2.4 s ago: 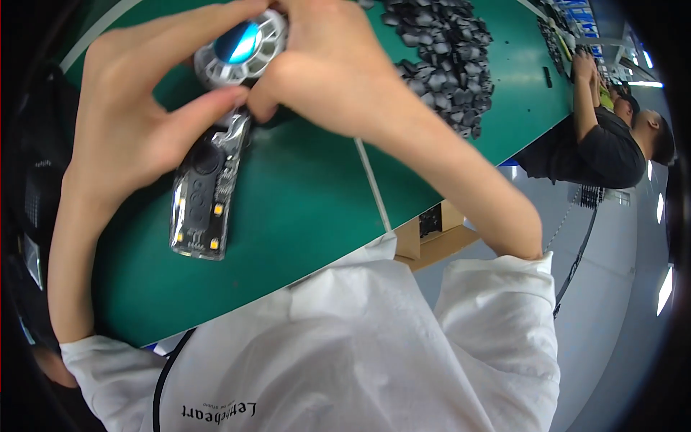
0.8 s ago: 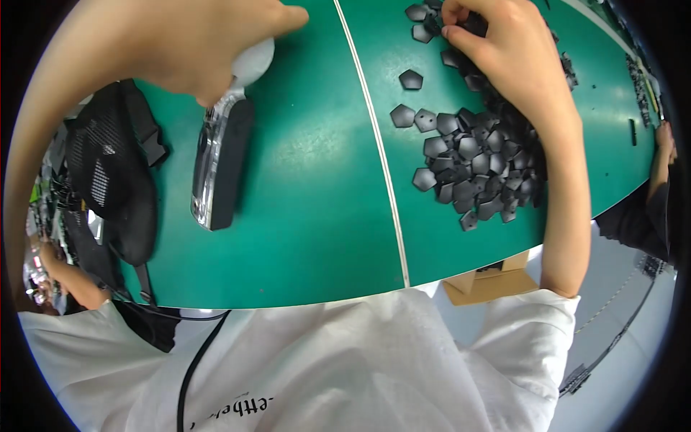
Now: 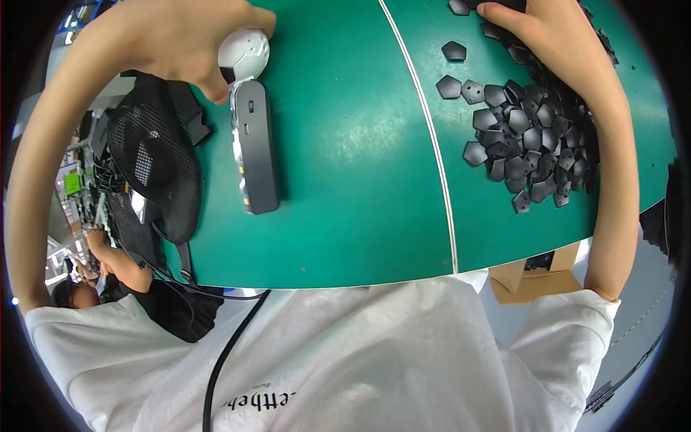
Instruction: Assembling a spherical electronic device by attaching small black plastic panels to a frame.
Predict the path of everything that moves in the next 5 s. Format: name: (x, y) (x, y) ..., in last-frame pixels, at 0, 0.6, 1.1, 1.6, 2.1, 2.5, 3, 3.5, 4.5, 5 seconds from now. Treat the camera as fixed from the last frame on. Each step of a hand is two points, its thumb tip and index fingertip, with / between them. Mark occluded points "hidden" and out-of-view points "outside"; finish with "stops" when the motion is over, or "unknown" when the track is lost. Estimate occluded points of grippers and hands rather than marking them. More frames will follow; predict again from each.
soccer-ball-headed device with black handle: (250, 113) (234, 135) (251, 120) (330, 118) (336, 98) (322, 93) (301, 94) (296, 80) (298, 76) (349, 77)
black pentagonal plastic panel: hidden hidden hidden (482, 7) (419, 68) (347, 97) (327, 102) (324, 99) (332, 93) (384, 98)
left hand: (205, 102)/(251, 51) (186, 141)/(231, 72) (211, 101)/(272, 39) (301, 160)/(363, 64) (323, 133)/(353, 38) (313, 130)/(326, 59) (310, 107)/(333, 50) (309, 102)/(303, 70) (301, 104)/(312, 48) (337, 120)/(347, 45)
right hand: outside (522, 19)/(521, 11) (513, 4)/outside (499, 31)/(475, 2) (428, 87)/(397, 57) (376, 111)/(341, 97) (345, 108)/(306, 76) (338, 104)/(296, 62) (342, 106)/(298, 40) (388, 117)/(357, 71)

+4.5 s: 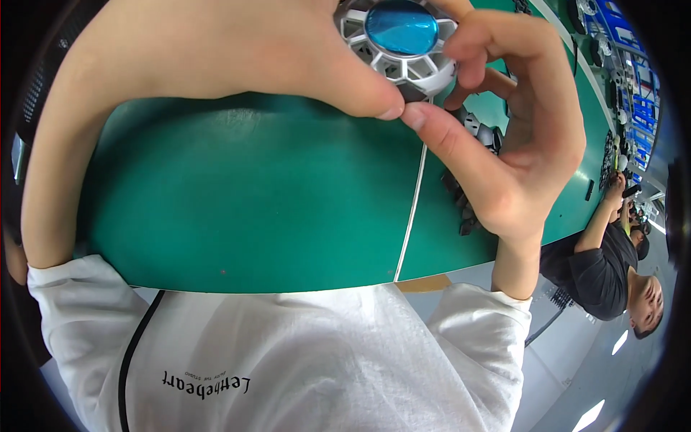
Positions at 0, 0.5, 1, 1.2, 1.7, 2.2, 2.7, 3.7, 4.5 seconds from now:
soccer-ball-headed device with black handle: (378, 49) (387, 67) (376, 66) (381, 58) (361, 64) (328, 89) (341, 83) (380, 74) (388, 43)
black pentagonal plastic panel: (411, 94) (408, 103) (390, 89) (387, 86) (386, 95) (333, 112) (351, 111) hidden hidden
left hand: (353, 77)/(395, 25) (347, 101)/(399, 34) (334, 100)/(402, 43) (364, 97)/(384, 50) (352, 107)/(403, 38) (253, 62)/(369, 37) (266, 90)/(396, 68) (367, 132)/(436, 69) (393, 163)/(435, 97)
right hand: (414, 112)/(443, 33) (409, 125)/(396, 64) (390, 116)/(378, 83) (379, 116)/(367, 89) (451, 111)/(453, 48) (555, 73)/(555, 57) (511, 67)/(517, 51) (501, 120)/(504, 105) (470, 126)/(472, 114)

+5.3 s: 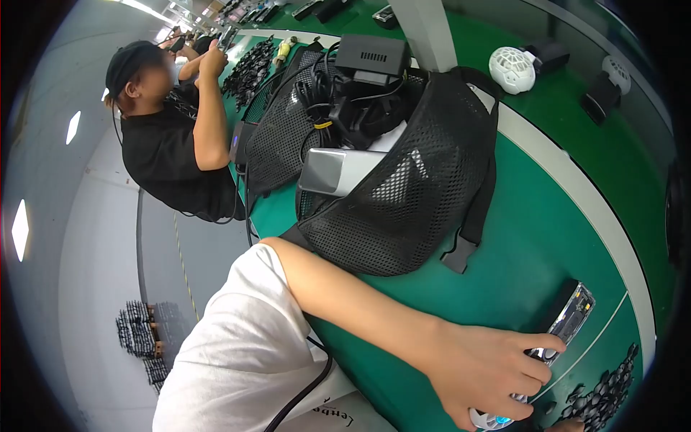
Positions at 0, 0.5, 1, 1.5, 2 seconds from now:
soccer-ball-headed device with black handle: (540, 354) (516, 384) (522, 386) (574, 316) (568, 341)
black pentagonal plastic panel: hidden (514, 424) (507, 408) hidden hidden
left hand: (493, 427)/(539, 399) (492, 408)/(535, 394) (500, 410)/(541, 387) (542, 363)/(565, 337) (538, 381)/(563, 363)
right hand: outside/(547, 429) outside/(518, 424) (502, 415)/(517, 417) (559, 363)/(567, 350) (554, 375)/(571, 363)

